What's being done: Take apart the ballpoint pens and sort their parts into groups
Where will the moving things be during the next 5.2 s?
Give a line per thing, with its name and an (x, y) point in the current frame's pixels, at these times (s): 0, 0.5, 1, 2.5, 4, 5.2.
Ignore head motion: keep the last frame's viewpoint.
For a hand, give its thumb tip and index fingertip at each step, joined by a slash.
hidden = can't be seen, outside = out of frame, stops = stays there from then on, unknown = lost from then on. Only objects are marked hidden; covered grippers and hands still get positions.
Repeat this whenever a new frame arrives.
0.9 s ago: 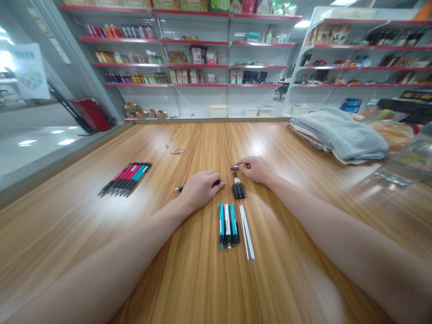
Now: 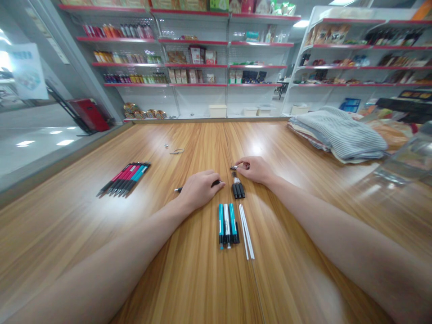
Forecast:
black pen grip section: (215, 183) (215, 183) (215, 184) (222, 180) (230, 186) (232, 187)
left hand: (224, 184)/(220, 186) (224, 184)/(220, 186) (224, 184)/(220, 186) (220, 185)/(218, 189) (224, 193)/(225, 190) (225, 193)/(229, 188)
right hand: (239, 168)/(237, 166) (238, 168)/(237, 166) (242, 168)/(238, 168) (227, 181)/(233, 185) (235, 185)/(241, 192) (236, 188)/(242, 194)

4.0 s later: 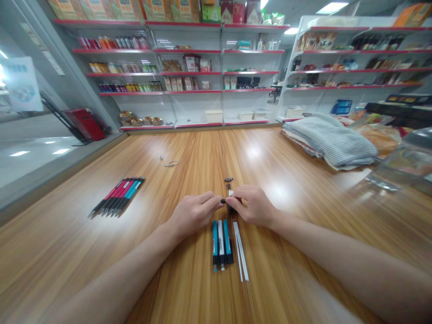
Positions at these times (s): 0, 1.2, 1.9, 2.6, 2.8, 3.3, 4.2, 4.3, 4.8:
right hand: (228, 201)/(235, 207) (230, 205)/(236, 209) (231, 199)/(232, 203) (232, 197)/(233, 199) (231, 199)/(233, 201) (232, 199)/(228, 196) (232, 197)/(226, 189) stops

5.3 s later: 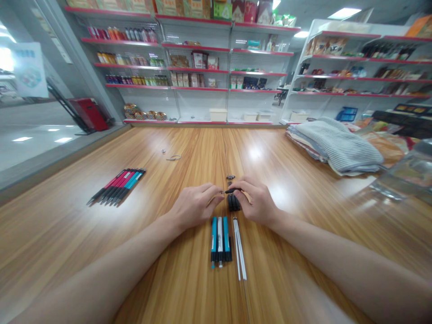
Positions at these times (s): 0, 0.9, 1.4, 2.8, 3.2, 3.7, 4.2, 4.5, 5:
black pen grip section: (230, 191) (246, 197) hidden (242, 204) stops
small pen spring: hidden hidden hidden hidden hidden (226, 197) (231, 191) (240, 180) (236, 184)
left hand: (220, 198)/(221, 195) (217, 197)/(213, 201) (217, 197)/(213, 201) (216, 197)/(213, 201) (217, 198)/(214, 201) (221, 203)/(222, 202) (218, 200)/(217, 201) (217, 198)/(216, 199) (217, 195)/(214, 198)
right hand: (238, 192)/(230, 190) (243, 191)/(242, 187) (244, 193)/(244, 186) (243, 198)/(246, 197) (242, 196)/(244, 195) (232, 201)/(228, 200) (237, 191)/(235, 192) (243, 182)/(244, 185) (239, 186)/(242, 188)

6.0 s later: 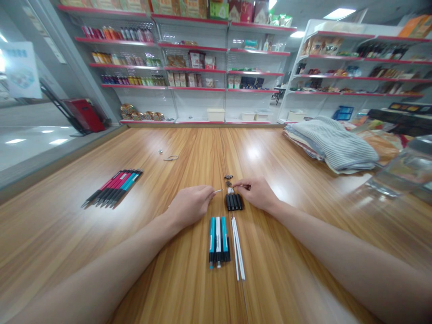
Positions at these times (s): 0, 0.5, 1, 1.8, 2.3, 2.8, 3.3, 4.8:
white ink refill: (217, 192) (217, 192) (217, 191) (217, 191) (222, 193) (225, 190) (238, 187) (244, 250)
right hand: (240, 187)/(233, 187) (239, 187)/(232, 185) (239, 187)/(234, 186) (239, 187)/(233, 185) (231, 196)/(226, 193) (236, 188)/(233, 189) (248, 177)/(252, 179) (246, 246)/(261, 240)

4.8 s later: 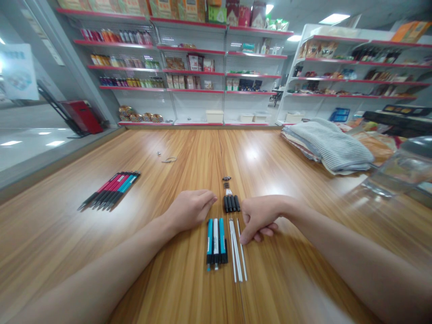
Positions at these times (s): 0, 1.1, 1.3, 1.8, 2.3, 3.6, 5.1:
white pen barrel with black ends: hidden hidden hidden hidden hidden (198, 193) (226, 181)
left hand: (214, 201)/(213, 205) (213, 201)/(211, 206) (213, 200)/(211, 207) (214, 201)/(210, 206) (214, 202)/(214, 206) (197, 179)/(197, 175) (214, 187)/(218, 190)
right hand: (244, 248)/(259, 241) (243, 248)/(257, 240) (243, 247)/(258, 241) (241, 249)/(258, 241) (241, 244)/(258, 241) (230, 196)/(228, 182) (241, 180)/(236, 176)

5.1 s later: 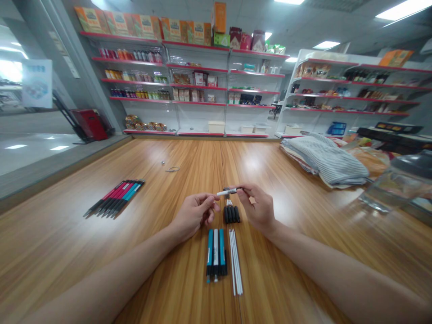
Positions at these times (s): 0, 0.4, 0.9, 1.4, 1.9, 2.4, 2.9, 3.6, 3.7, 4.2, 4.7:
left hand: (215, 197)/(219, 200) (215, 198)/(219, 205) (216, 198)/(214, 205) (221, 204)/(218, 208) (220, 201)/(222, 196) (214, 196)/(215, 193) (217, 201)/(222, 197) stops
right hand: (242, 192)/(237, 187) (242, 199)/(236, 191) (225, 212)/(223, 205) (226, 207)/(224, 206) (223, 209)/(223, 202) (239, 197)/(238, 194) (239, 203)/(237, 198) (239, 201)/(238, 201) (239, 201)/(238, 202) (238, 203)/(236, 203) (247, 209)/(246, 208)

